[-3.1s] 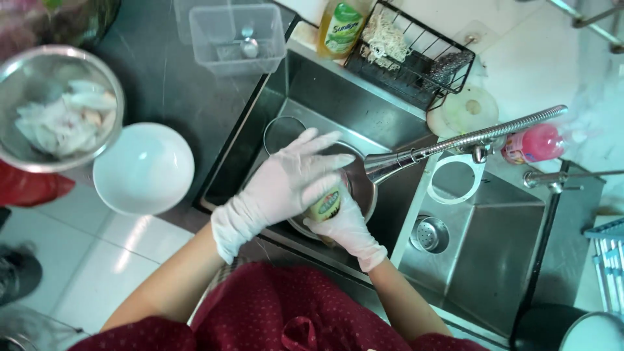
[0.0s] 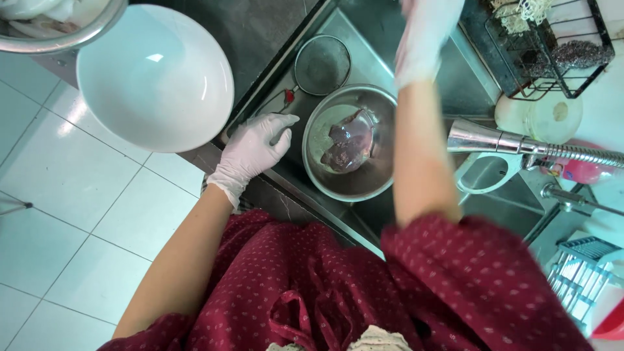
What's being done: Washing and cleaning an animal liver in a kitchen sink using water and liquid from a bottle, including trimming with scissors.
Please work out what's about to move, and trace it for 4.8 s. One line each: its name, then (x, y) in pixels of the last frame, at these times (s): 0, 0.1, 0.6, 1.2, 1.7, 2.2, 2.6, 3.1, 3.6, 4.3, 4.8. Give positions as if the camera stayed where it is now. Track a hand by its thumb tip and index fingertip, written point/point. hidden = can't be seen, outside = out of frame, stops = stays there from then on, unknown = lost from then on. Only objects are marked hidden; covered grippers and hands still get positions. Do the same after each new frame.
dark red raw liver: (349, 142) (349, 142) (309, 136) (335, 149) (329, 147) (335, 114) (313, 141) (333, 154) (309, 136) (312, 145) (329, 134)
right hand: outside (399, 55)/(395, 59) (315, 155)/(313, 145) (304, 160)/(313, 131) (328, 155)/(339, 130) (342, 132)/(345, 128) (314, 160)/(309, 138) (363, 148)/(363, 147) (317, 167)/(318, 159) (308, 166)/(300, 145) (351, 141)/(358, 137)

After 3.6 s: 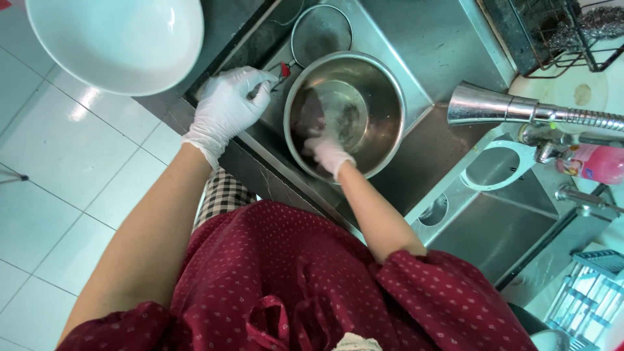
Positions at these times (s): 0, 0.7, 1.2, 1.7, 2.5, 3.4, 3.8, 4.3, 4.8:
dark red raw liver: (310, 117) (314, 125) (332, 115) (309, 115) (343, 97) (341, 129) (327, 143) (346, 132) (306, 117)
right hand: (311, 142)/(313, 134) (301, 141)/(293, 118) (349, 116)/(357, 113) (307, 139)/(296, 115) (341, 95)/(351, 91) (344, 121)/(356, 103) (320, 142)/(325, 127) (354, 117)/(360, 118) (299, 126)/(311, 108)

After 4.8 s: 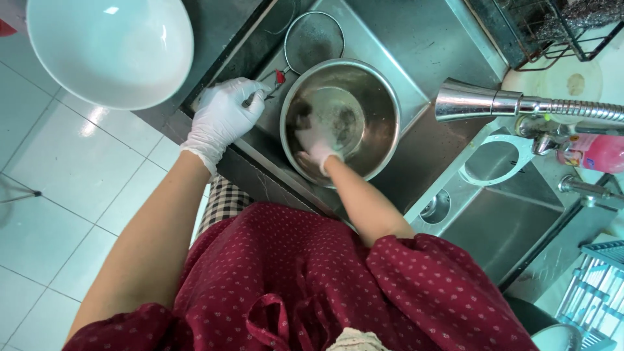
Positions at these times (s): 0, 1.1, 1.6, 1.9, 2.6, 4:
dark red raw liver: (303, 122) (327, 122) (323, 120) (308, 138) (345, 114) (309, 135)
right hand: (298, 131)/(310, 113) (316, 130)/(332, 130) (304, 136)/(312, 103) (311, 143)/(306, 128) (323, 138)/(347, 101) (304, 133)/(310, 110)

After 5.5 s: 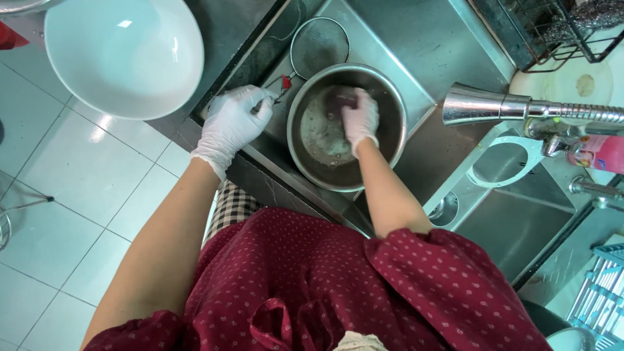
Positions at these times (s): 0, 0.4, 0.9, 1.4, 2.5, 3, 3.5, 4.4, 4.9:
dark red raw liver: (342, 103) (313, 133) (357, 115) (307, 127) (319, 136) (314, 147) (341, 138) (346, 131) (316, 127)
right hand: (345, 109)/(357, 89) (322, 159)/(318, 147) (367, 121)/(367, 108) (306, 141)/(310, 120) (331, 132)/(331, 121) (307, 147)/(309, 131) (361, 116)/(366, 112) (342, 133)/(348, 124) (309, 138)/(304, 113)

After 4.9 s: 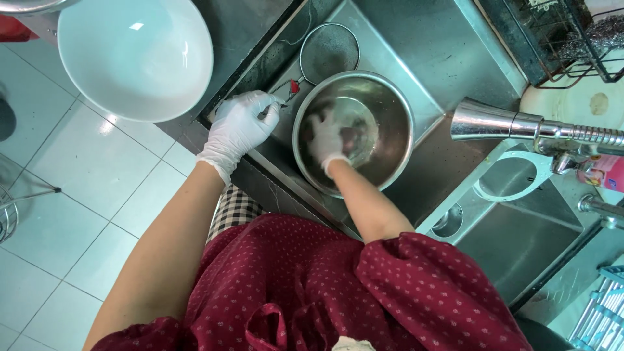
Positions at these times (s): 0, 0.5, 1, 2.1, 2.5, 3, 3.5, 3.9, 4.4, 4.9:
dark red raw liver: (324, 132) (355, 146) (333, 133) (319, 148) (352, 134) (342, 136) (343, 130) (319, 143) (359, 137) (326, 131)
right hand: (316, 143)/(312, 118) (352, 143)/(356, 148) (316, 151)/(322, 136) (323, 145)/(326, 133) (335, 159)/(346, 129) (337, 134)/(347, 125) (313, 134)/(330, 100) (321, 149)/(321, 131) (331, 151)/(349, 130) (316, 130)/(324, 111)

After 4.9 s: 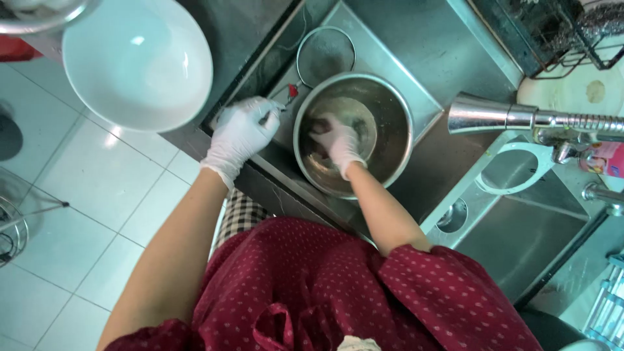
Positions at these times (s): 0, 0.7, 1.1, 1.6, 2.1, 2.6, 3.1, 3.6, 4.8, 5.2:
dark red raw liver: (323, 135) (325, 131) (322, 143) (317, 127) (352, 137) (330, 142) (341, 153) (340, 137) stops
right hand: (313, 134)/(320, 115) (311, 145)/(318, 122) (339, 148)/(334, 141) (314, 155)/(319, 121) (346, 143)/(352, 134) (323, 149)/(327, 131) (363, 136)/(356, 142) (550, 140)/(571, 134) (400, 59)/(369, 58) (404, 85)/(390, 91)

